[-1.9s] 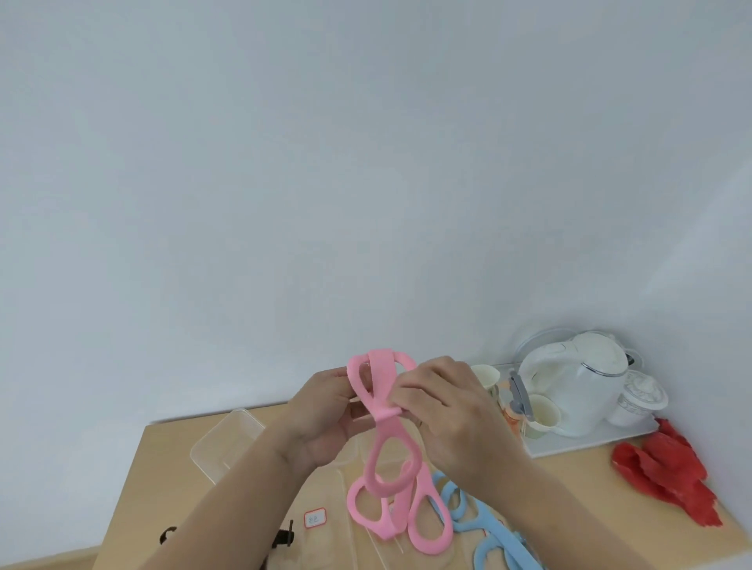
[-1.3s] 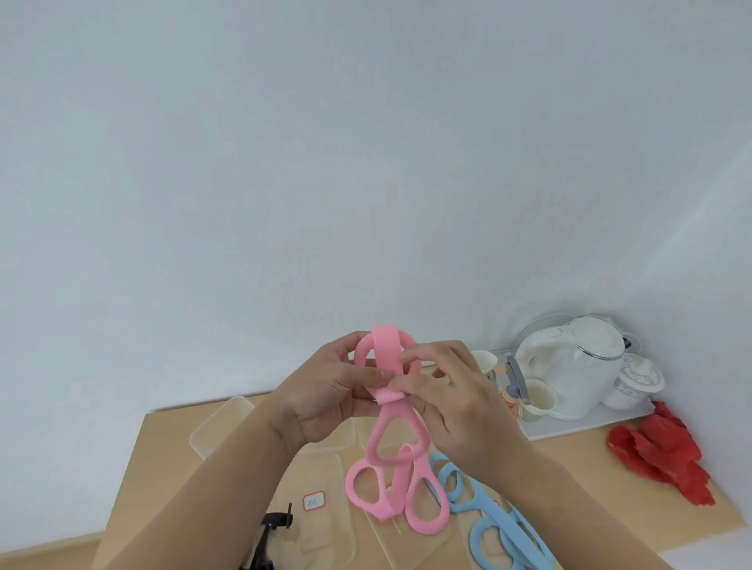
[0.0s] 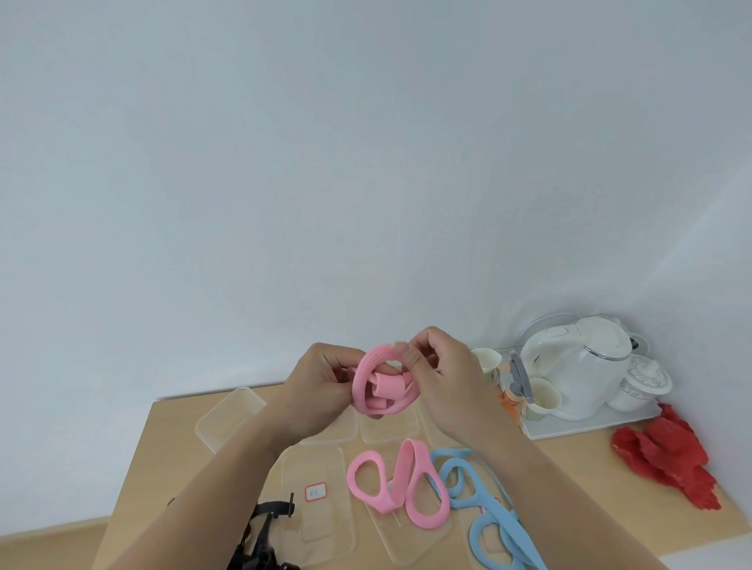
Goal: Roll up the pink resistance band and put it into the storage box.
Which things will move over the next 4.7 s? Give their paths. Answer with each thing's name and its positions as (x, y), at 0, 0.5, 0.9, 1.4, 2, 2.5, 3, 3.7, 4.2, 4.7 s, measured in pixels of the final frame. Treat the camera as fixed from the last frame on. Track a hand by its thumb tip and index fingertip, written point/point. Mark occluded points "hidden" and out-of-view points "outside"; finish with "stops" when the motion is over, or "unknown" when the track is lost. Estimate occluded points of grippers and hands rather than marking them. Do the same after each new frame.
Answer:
pink resistance band: (385, 382) (377, 374) (375, 376) (370, 368) (381, 356) (388, 370) (401, 367) (394, 382) (389, 376) (397, 379)
left hand: (379, 395)/(393, 374) (378, 385)/(391, 368) (380, 394)/(396, 380) (372, 390)/(392, 359) (384, 339)/(403, 346) (365, 349)/(389, 352) (394, 377)/(392, 354) (385, 383)/(383, 369) (377, 379)/(377, 372) (379, 383)/(382, 379)
right hand: (397, 341)/(407, 363) (399, 337)/(407, 356) (400, 335)/(387, 355) (373, 382)/(374, 355) (396, 351)/(393, 346) (411, 355)/(405, 348) (429, 337)/(412, 361) (407, 367)/(402, 372) (402, 371)/(395, 374) (397, 402)/(390, 415)

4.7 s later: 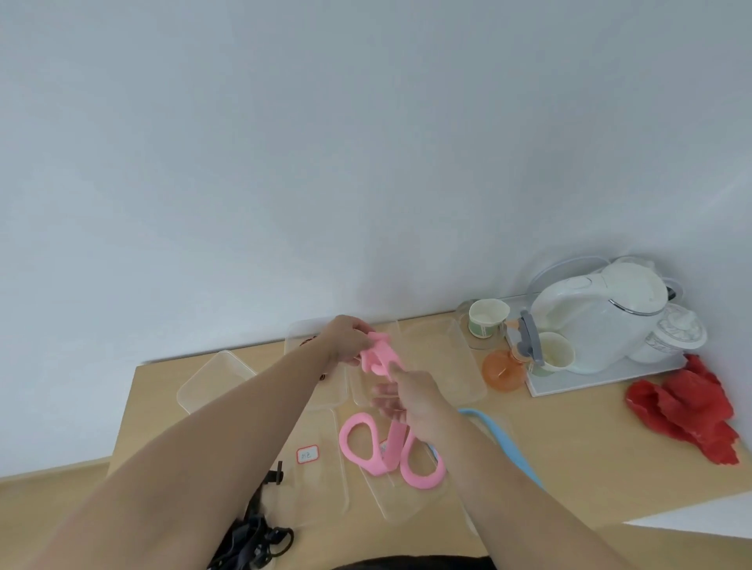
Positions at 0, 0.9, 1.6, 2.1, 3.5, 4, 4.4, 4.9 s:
pink resistance band: (380, 355) (381, 319) (375, 341) (343, 412) stops
pink resistance band: (391, 449) (391, 449) (391, 449) (374, 450) (408, 373) (418, 351) (415, 379) (406, 368)
left hand: (369, 344)/(373, 339) (365, 345)/(370, 348) (358, 364)/(368, 337) (344, 467)/(351, 471) (400, 346)/(397, 325) (403, 321)/(418, 309) (404, 305)/(424, 298) (382, 282)/(398, 273)
right hand: (389, 366)/(382, 378) (381, 382)/(381, 366) (389, 386)/(379, 381) (370, 441)/(374, 431) (410, 346)/(412, 323) (428, 323)/(423, 302) (443, 305)/(415, 318) (423, 281)/(396, 272)

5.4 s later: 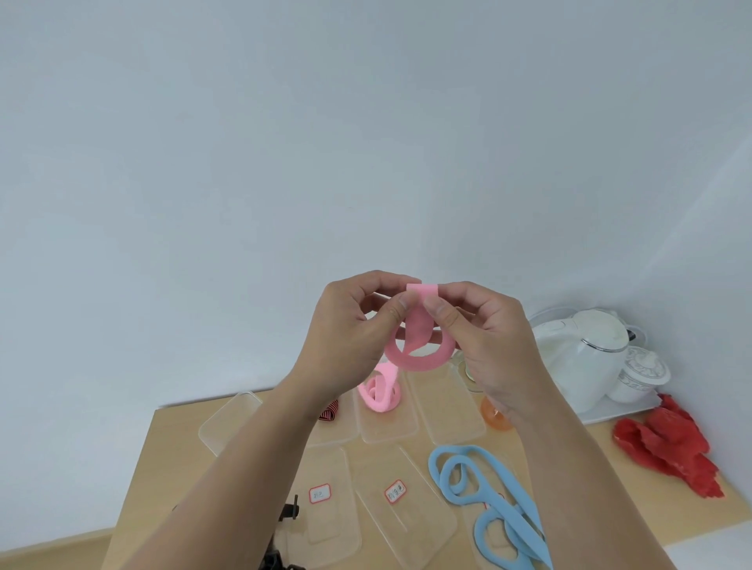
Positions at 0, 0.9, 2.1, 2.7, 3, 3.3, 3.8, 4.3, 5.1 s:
pink resistance band: (418, 333) (421, 342) (405, 373) (402, 373) (398, 373) (377, 362) (385, 357) (393, 356) (396, 370)
left hand: (407, 294)/(420, 293) (419, 365)/(424, 343) (396, 353)/(414, 357) (403, 351)/(411, 343) (401, 360)/(403, 336) (383, 351)/(381, 324) (394, 372)/(399, 344) (399, 377)/(404, 359) (387, 386)/(407, 362)
right hand: (432, 299)/(421, 293) (434, 289)/(427, 292) (422, 379)/(409, 367) (426, 381)/(406, 368) (418, 383)/(399, 359) (408, 404)/(387, 378) (403, 353)/(398, 369) (420, 325)/(414, 351) (416, 342)/(413, 354)

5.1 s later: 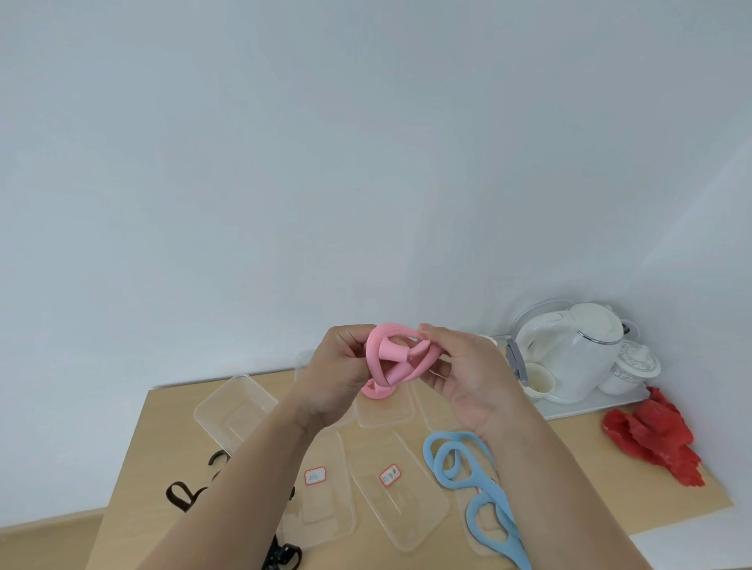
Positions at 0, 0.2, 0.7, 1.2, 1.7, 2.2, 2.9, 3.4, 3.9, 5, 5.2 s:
pink resistance band: (399, 354) (396, 353) (396, 346) (401, 344) (402, 351) (409, 342) (406, 349) (388, 362) (386, 364) (381, 386) (378, 389)
left hand: (391, 369)/(412, 346) (391, 367)/(407, 347) (387, 368)/(412, 338) (383, 322)/(407, 337) (377, 333)/(400, 343) (394, 335)/(408, 347) (397, 356)/(397, 334) (393, 375)/(385, 343) (388, 364)/(385, 344) (376, 393)/(380, 377) (364, 398)/(373, 383)
right hand: (421, 326)/(417, 338) (416, 330)/(428, 338) (389, 345)/(387, 327) (409, 338)/(399, 327) (414, 334)/(404, 333) (432, 313)/(418, 332) (412, 325)/(414, 336) (408, 332)/(403, 357) (412, 333)/(398, 349) (393, 385)/(402, 370) (401, 409)/(405, 392)

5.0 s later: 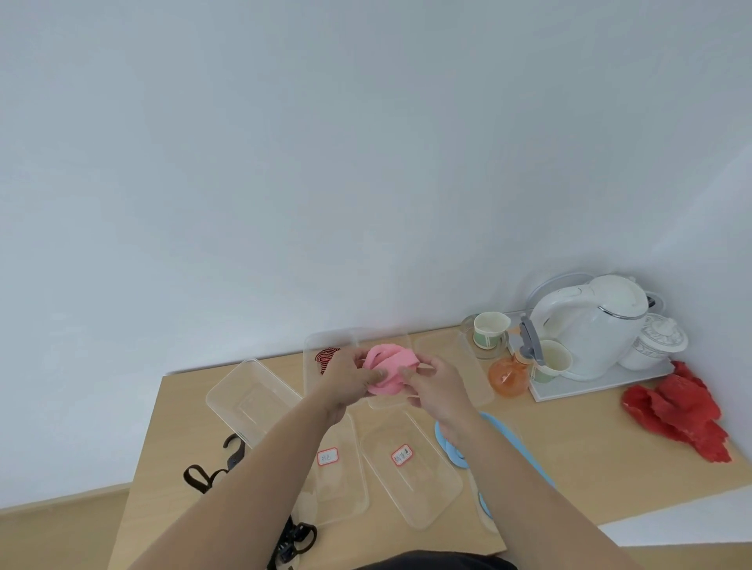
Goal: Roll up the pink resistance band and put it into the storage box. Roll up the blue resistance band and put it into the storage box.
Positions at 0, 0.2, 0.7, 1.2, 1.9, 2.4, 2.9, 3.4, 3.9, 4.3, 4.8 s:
pink resistance band: (389, 368) (389, 368) (399, 374) (400, 362) (398, 363) (406, 367) (407, 381) (426, 382) stops
blue resistance band: (503, 437) (503, 437) (503, 437) (503, 437) (503, 437) (503, 437) (503, 437) (493, 465) (513, 462) (530, 435) (534, 409)
left hand: (384, 377)/(387, 359) (373, 381)/(381, 365) (388, 373)/(395, 375) (391, 375)/(387, 330) (379, 385)/(398, 353) (376, 399)/(397, 355) (395, 391)/(398, 376) (460, 463)/(465, 457) (463, 442)/(462, 439) (511, 417)/(497, 398) (508, 377)/(517, 364)
right hand: (401, 368)/(410, 353) (410, 391)/(414, 374) (399, 393)/(388, 384) (397, 397)/(382, 383) (409, 413)/(401, 385) (403, 396)/(396, 387) (422, 409)/(415, 399) (483, 453)/(488, 434) (490, 429)/(485, 424) (508, 401)/(501, 396) (520, 381)/(506, 371)

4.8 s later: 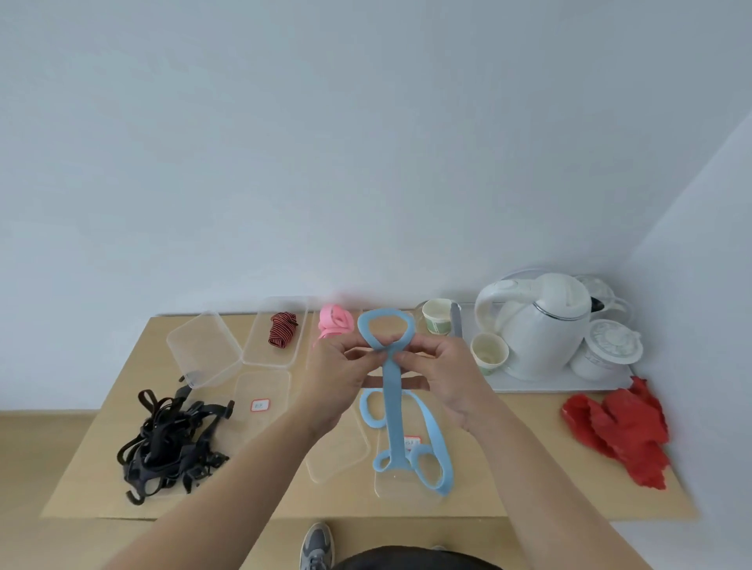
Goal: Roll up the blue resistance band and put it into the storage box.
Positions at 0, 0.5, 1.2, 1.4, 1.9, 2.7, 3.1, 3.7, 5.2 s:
blue resistance band: (392, 382) (367, 333) (367, 325) (378, 312) (389, 320) (378, 310) (374, 315) (354, 294) (334, 289)
left hand: (384, 351)/(395, 340) (364, 309)/(373, 303) (354, 269)/(372, 286) (368, 282)/(372, 280) (392, 328)/(399, 319) (373, 302)/(392, 303) (377, 294)/(388, 295) (355, 282)/(356, 277) (335, 295)/(343, 294)
right hand: (399, 357)/(387, 346) (384, 308)/(373, 295) (378, 294)/(374, 281) (384, 288)/(380, 277) (394, 260)/(392, 255) (392, 308)/(384, 303) (388, 318)/(377, 308) (398, 353)/(370, 337) (356, 264)/(356, 265)

